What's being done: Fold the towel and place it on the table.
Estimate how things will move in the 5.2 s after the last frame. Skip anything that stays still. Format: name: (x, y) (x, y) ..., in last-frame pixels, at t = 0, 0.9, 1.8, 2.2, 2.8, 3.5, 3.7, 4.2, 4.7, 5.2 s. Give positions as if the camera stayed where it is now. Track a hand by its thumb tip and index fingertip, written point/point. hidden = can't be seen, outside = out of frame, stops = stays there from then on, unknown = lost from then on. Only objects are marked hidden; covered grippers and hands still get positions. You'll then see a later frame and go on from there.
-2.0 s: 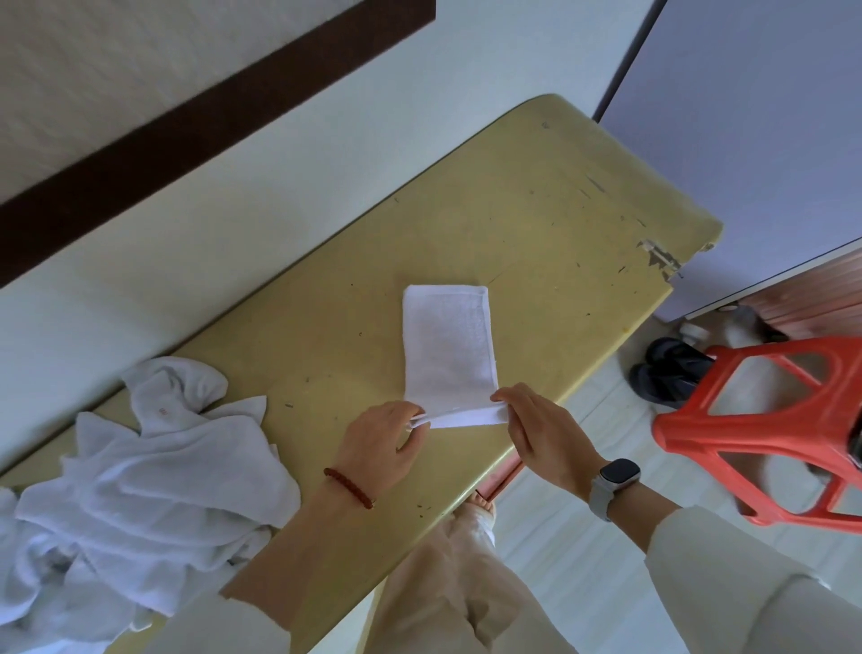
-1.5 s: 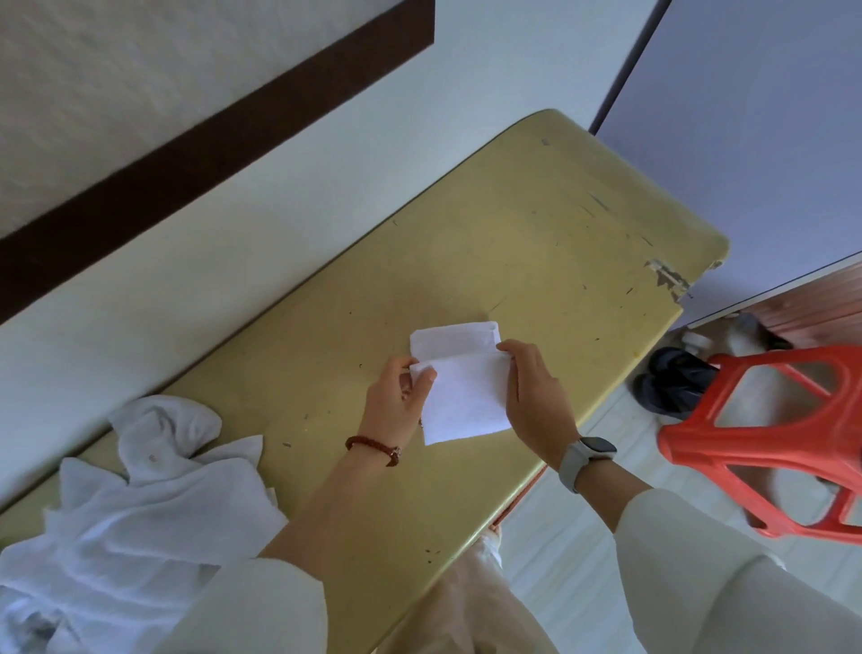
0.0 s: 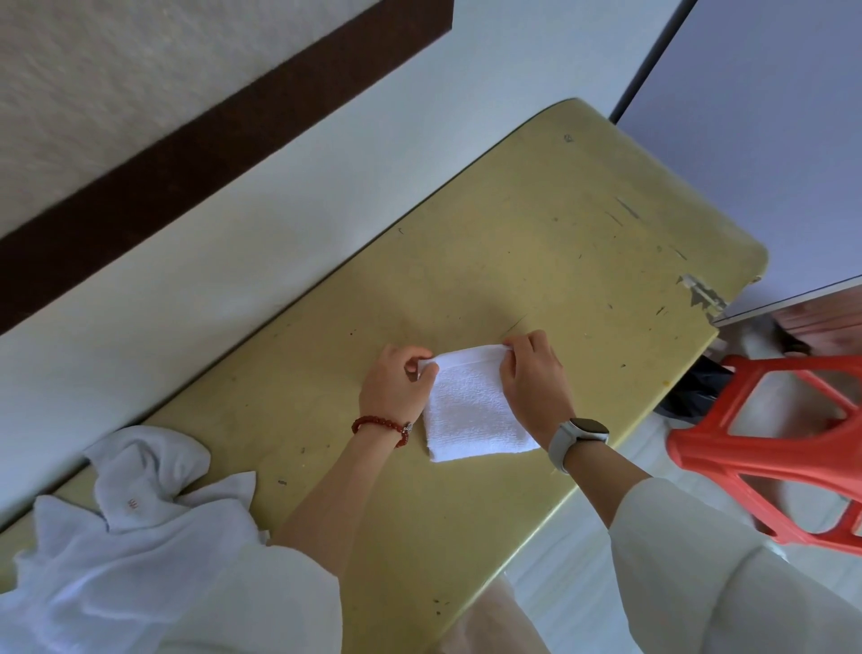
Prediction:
small white towel: (474, 402) (466, 406) (466, 411) (470, 410) (479, 410) (475, 409) (460, 430) outside hidden hidden
left hand: (431, 364)/(433, 356) (411, 387)/(416, 376) (431, 437)/(418, 424) (449, 410)/(439, 371) (452, 412)/(432, 365) (436, 400)/(422, 360) (392, 394)/(403, 382) outside unknown
right hand: (513, 352)/(511, 345) (508, 380)/(493, 346) (450, 405)/(443, 375) (486, 395)/(480, 365) (522, 378)/(526, 368) (493, 371)/(487, 362) (451, 393)/(443, 380) outside unknown

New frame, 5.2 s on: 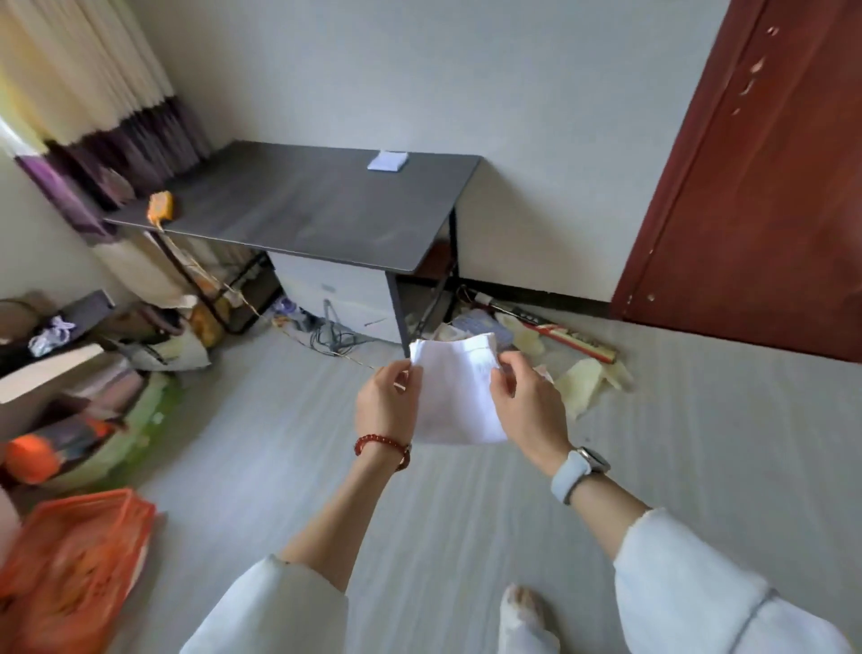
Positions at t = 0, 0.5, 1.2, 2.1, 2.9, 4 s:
small white towel: (457, 391) (364, 187) (314, 127) (342, 131) (330, 108) hidden
left hand: (413, 368)/(415, 368) (347, 207)/(350, 212) (322, 155)/(327, 158) (349, 167)/(350, 160) (408, 139)/(417, 142) outside
right hand: (497, 368)/(498, 361) (395, 204)/(396, 207) (346, 158)/(347, 160) (357, 173)/(364, 167) (429, 154)/(431, 158) unknown

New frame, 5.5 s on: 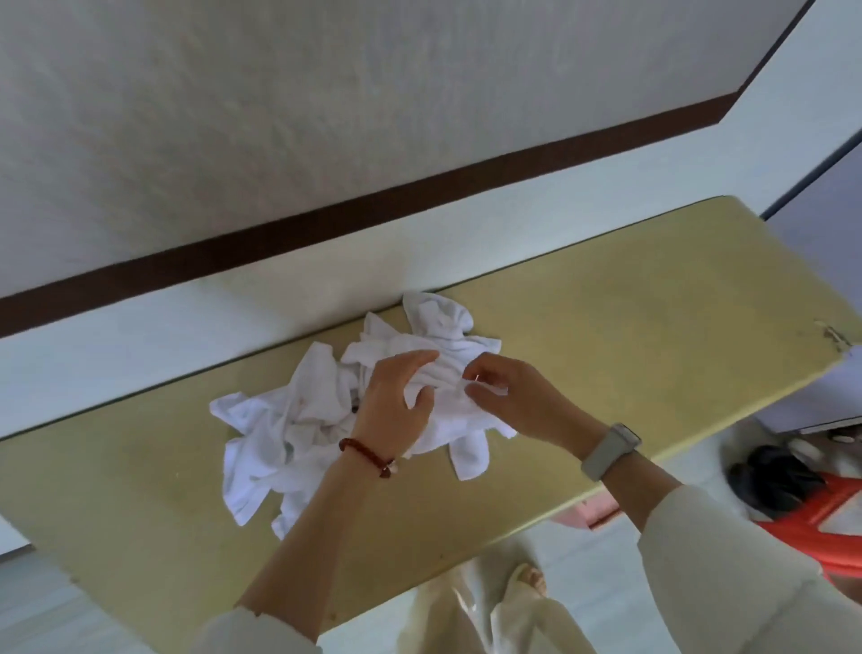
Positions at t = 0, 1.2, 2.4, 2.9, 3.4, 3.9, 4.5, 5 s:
small white towel: (434, 394) (776, 201) (646, 352) (631, 356) (629, 356) (635, 347) (628, 357) (609, 358)
left hand: (434, 389)/(442, 353) (713, 129)/(702, 126) (581, 302)/(575, 308) (574, 303)/(567, 306) (572, 304)/(564, 305) (600, 323)/(594, 313) (603, 354)/(603, 325) (607, 365)/(600, 357)
right hand: (466, 387)/(464, 389) outside (728, 346)/(720, 342) (708, 343)/(699, 342) (701, 341)/(699, 342) (684, 351)/(674, 341) (662, 361)/(665, 346) (689, 392)/(675, 396)

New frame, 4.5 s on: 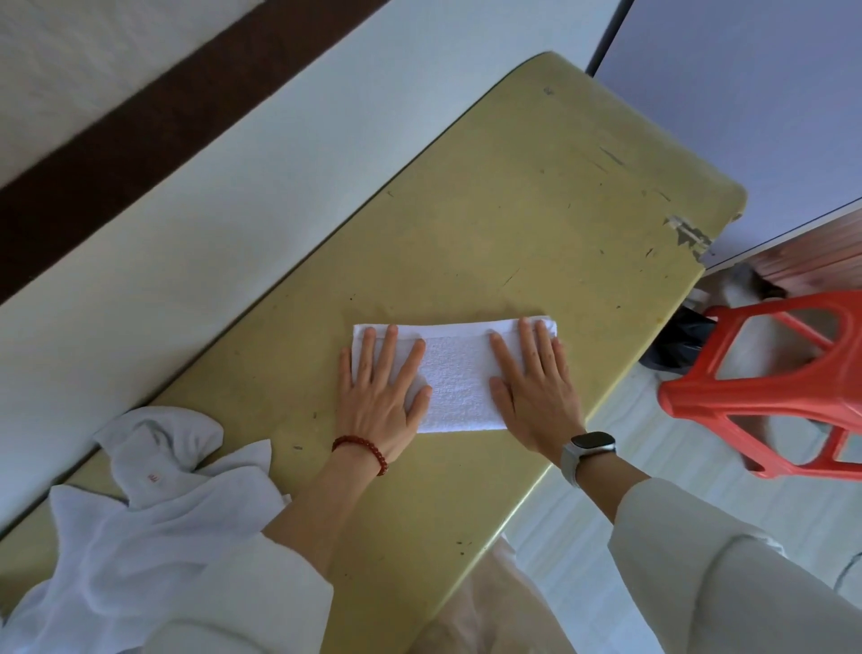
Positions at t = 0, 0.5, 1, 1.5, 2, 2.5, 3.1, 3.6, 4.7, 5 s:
small white towel: (455, 376) (426, 397) (398, 395) (401, 396) (407, 395) (405, 394) (406, 398) (404, 401) (421, 406) (418, 402)
left hand: (422, 385)/(413, 339) (424, 415)/(417, 397) (436, 481)/(432, 450) (444, 505)/(438, 457) (418, 511)/(422, 471) (394, 518)/(413, 478) (398, 512)/(411, 503) (397, 508)/(407, 503) (421, 478)/(434, 468) (409, 452)/(411, 441)
right hand: (495, 370)/(500, 334) (533, 411)/(522, 412) (503, 452)/(497, 445) (521, 455)/(499, 426) (531, 479)/(495, 457) (502, 457)/(503, 463) (506, 452)/(489, 459) (507, 460)/(491, 467) (528, 438)/(502, 436) (512, 444)/(491, 424)

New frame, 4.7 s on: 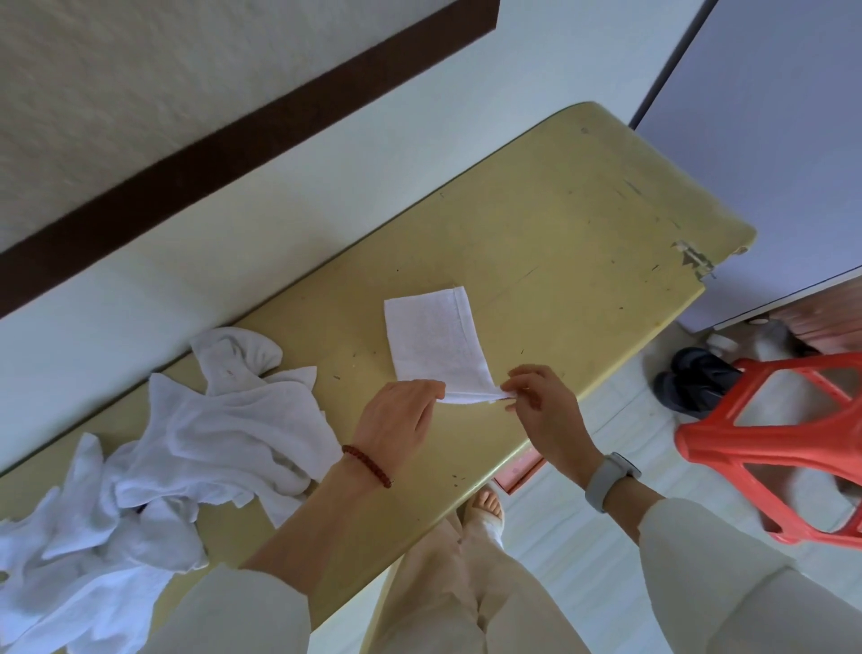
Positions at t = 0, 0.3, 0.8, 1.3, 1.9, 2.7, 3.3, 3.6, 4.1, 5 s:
small white towel: (439, 347) (438, 342) (439, 343) (447, 383) (443, 370) (441, 364) stops
left hand: (430, 396)/(442, 390) (425, 372)/(427, 372) (409, 381)/(413, 368) (413, 407)/(415, 407) (400, 336)/(400, 336) (395, 327)/(395, 330) (426, 368)/(428, 348) (429, 370)/(425, 347) (431, 375)/(427, 341) (429, 374)/(424, 339)
right hand: (523, 393)/(502, 386) (508, 391)/(493, 372) (508, 378)/(494, 368) (499, 391)/(489, 378) (477, 328)/(473, 322) (473, 317)/(469, 317) (480, 320)/(476, 300) (452, 364)/(452, 343) (466, 352)/(462, 332) (462, 344)/(472, 349)

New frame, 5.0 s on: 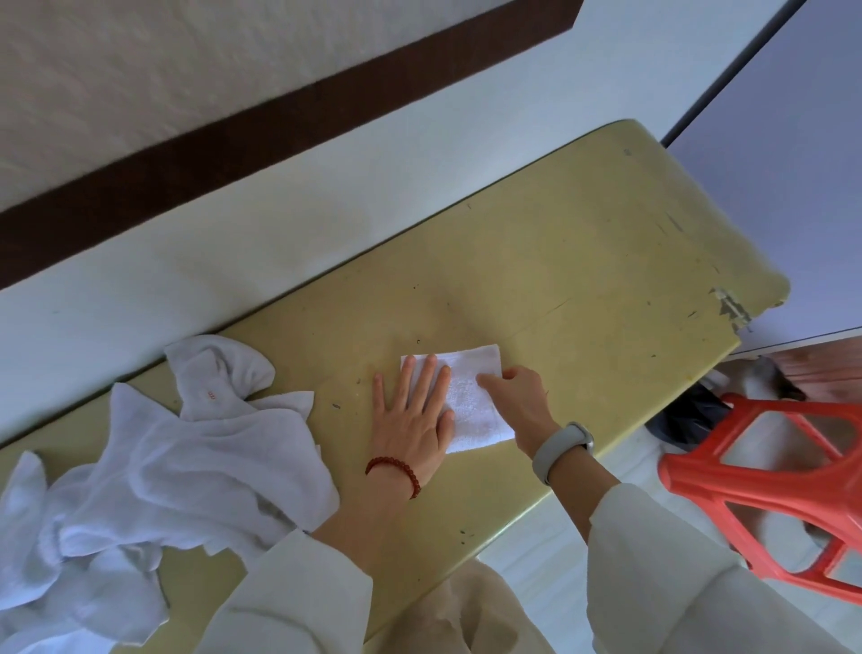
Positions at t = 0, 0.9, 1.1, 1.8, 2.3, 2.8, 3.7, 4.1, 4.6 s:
small white towel: (458, 398) outside outside hidden hidden hidden hidden hidden hidden
left hand: (441, 410)/(438, 368) outside outside unknown
right hand: (483, 383)/(496, 392) outside outside unknown

